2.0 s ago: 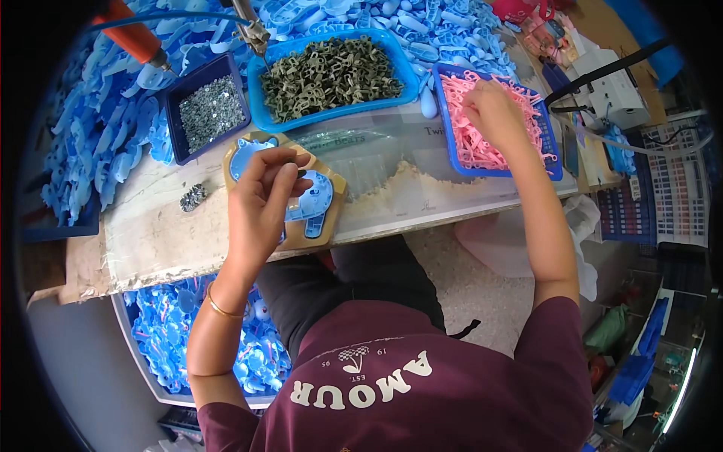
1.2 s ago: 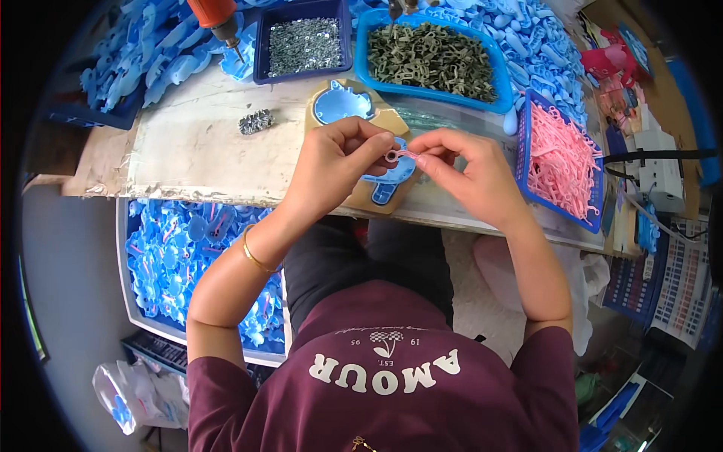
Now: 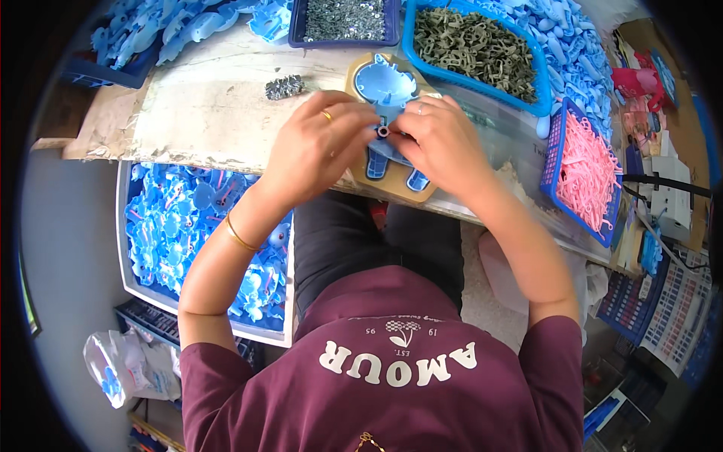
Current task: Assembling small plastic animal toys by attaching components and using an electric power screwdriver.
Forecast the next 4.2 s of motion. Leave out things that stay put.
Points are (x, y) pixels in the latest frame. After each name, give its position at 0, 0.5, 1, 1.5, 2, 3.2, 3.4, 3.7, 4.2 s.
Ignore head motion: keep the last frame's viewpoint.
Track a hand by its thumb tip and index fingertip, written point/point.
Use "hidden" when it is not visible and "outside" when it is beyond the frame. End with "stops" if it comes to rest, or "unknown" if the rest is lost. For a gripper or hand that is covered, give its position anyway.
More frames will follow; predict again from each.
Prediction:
orange electric screwdriver: hidden hidden hidden outside outside (487, 34) (493, 39) (502, 52) (505, 60)
pink plastic lever: (395, 133) (403, 140) (408, 131) (420, 143) stops
left hand: (368, 133)/(371, 116) (378, 165)/(383, 141) (376, 160)/(380, 135) (334, 48)/(332, 47) (349, 38)/(344, 30) (420, 149)/(417, 137) (423, 153)/(421, 143) (425, 161)/(425, 134) (419, 169)/(419, 145)
right hand: (394, 139)/(399, 134) (420, 148)/(427, 141) (428, 146)/(434, 143) unknown

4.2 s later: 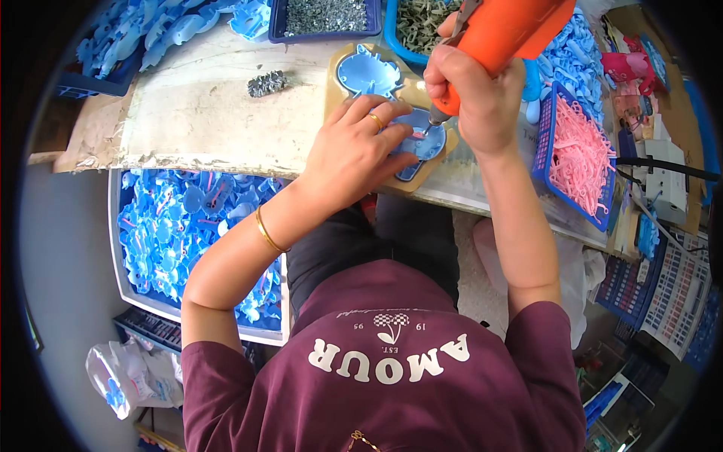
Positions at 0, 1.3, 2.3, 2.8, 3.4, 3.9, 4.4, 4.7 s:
blue animal-shaped toy body shell: (395, 118) (395, 118) (395, 118) (351, 154) hidden hidden hidden hidden
orange electric screwdriver: (491, 40) hidden outside stops
pink plastic lever: (413, 136) (413, 136) (413, 136) (366, 169) hidden hidden hidden hidden
small blue toy leg: (408, 172) (408, 172) (408, 172) (319, 231) hidden hidden hidden hidden
small blue toy leg: hidden hidden hidden hidden hidden (536, 155) (427, 146) (423, 144)
left hand: (407, 158)/(406, 134) (383, 163)/(394, 129) (384, 161)/(392, 128) (258, 193)/(254, 183) (206, 183)/(210, 150) (464, 177)/(499, 160) (396, 188)/(417, 160) (401, 197)/(418, 158)

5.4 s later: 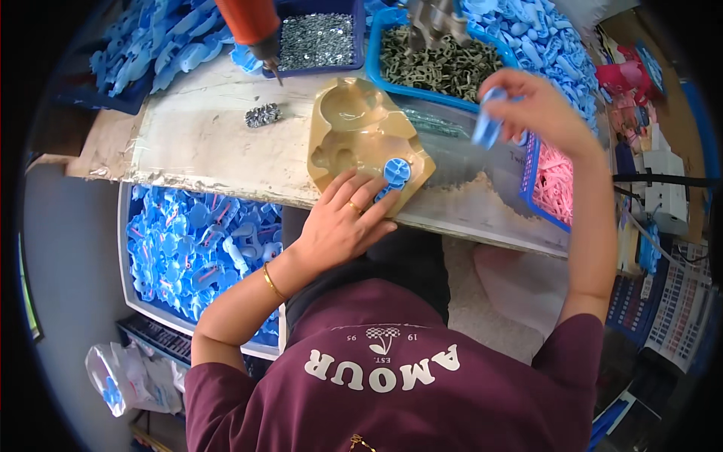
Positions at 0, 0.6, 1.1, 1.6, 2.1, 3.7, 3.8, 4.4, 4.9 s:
blue animal-shaped toy body shell: hidden (253, 44) (220, 65) (363, 135) (378, 145) (369, 145) stops
small olive plastic link: hidden hidden hidden hidden hidden (422, 139) (422, 139) (373, 140) (375, 153)
small blue toy leg: (394, 176) (388, 198) stops
small blue toy leg: (489, 118) (347, 175) (347, 187) stops
left hand: (386, 226)/(395, 196) (255, 88)/(253, 68) (215, 102)/(215, 87) (383, 198)/(411, 171) (372, 182)/(371, 129) (393, 165)/(390, 110) (402, 159)/(394, 106) (364, 136)/(373, 120) (370, 132)/(375, 137)
right hand: (483, 107)/(479, 97) (355, 168)/(357, 147) (379, 159)/(377, 152) (425, 137)/(420, 131) (402, 189)/(403, 141) (452, 106)/(449, 104) (429, 127)/(427, 125) (579, 155)/(579, 150) (465, 153)/(452, 134)

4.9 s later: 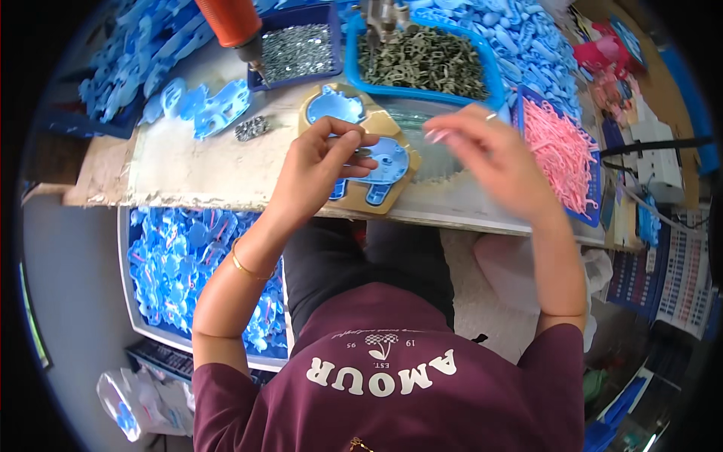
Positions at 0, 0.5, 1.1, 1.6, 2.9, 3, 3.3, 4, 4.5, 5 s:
orange electric screwdriver: (230, 18) hidden hidden hidden hidden hidden (268, 9) outside (384, 19) (421, 32)
pink plastic lever: (436, 136) (370, 157) (368, 161) (353, 154) (362, 156) stops
small olive plastic link: (361, 151) (358, 158) (356, 158) (340, 150) stops
left hand: (354, 131)/(360, 136) (355, 137)/(355, 147) (350, 138)/(356, 142) (307, 134)/(308, 125) (327, 162)/(330, 142) (318, 150)/(321, 133) (281, 68)/(273, 67) (311, 42)/(305, 43) (359, 130)/(342, 117) (387, 166)/(375, 153)
right hand: (447, 141)/(433, 123) (381, 163)/(374, 142) (372, 166)/(372, 152) (353, 156)/(358, 149) (293, 83)/(305, 38) (271, 55)/(289, 9) outside outside (297, 14)/outside (333, 41)/(334, 10)

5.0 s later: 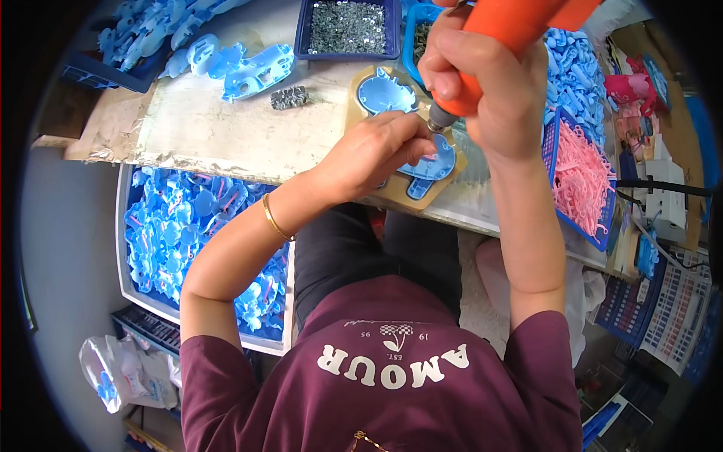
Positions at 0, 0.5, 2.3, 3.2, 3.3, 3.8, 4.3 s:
orange electric screwdriver: (495, 40) (491, 60) hidden outside stops
black and steel screw-feeding driver with blue hose: hidden hidden (440, 22) (549, 11) (562, 26) outside outside
pink plastic lever: (404, 147) (404, 147) (404, 147) (409, 150) (388, 161) hidden hidden
small blue toy leg: (419, 188) (419, 188) (419, 188) (414, 194) (379, 216) hidden hidden
left hand: (432, 162)/(420, 146) (419, 179)/(418, 154) (389, 181)/(398, 147) (361, 178)/(366, 165) (318, 189)/(321, 175) (162, 221)/(156, 191) (455, 176)/(466, 136)
right hand: (440, 28)/outside (443, 75)/(445, 48) unknown

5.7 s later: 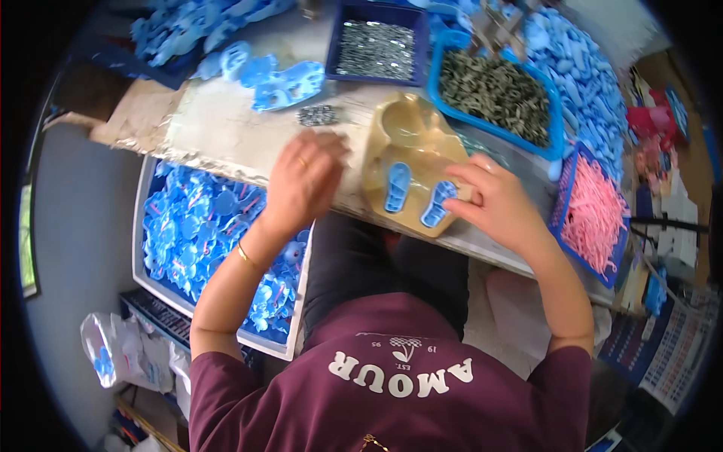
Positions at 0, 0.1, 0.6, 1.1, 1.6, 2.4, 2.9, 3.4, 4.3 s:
blue animal-shaped toy body shell: (282, 85) (282, 85) (327, 112) (418, 157) (413, 157) (416, 162) (428, 167) stops
blue animal-shaped toy body shell: hidden hidden (262, 88) (332, 112) (367, 104) (237, 95) (254, 91) stops
left hand: (335, 165)/(339, 147) (294, 124)/(294, 107) (299, 154)/(306, 136) (381, 197)/(409, 181) (352, 115)/(371, 86) (289, 109)/(299, 80) (424, 205)/(439, 150) stops
right hand: (449, 202)/(447, 177) (449, 207)/(447, 183) (479, 176)/(475, 166) (463, 196)/(469, 161) (439, 205)/(445, 167) (442, 210)/(449, 160) (444, 206)/(457, 164) (448, 206)/(457, 168) (524, 111)/(515, 106)

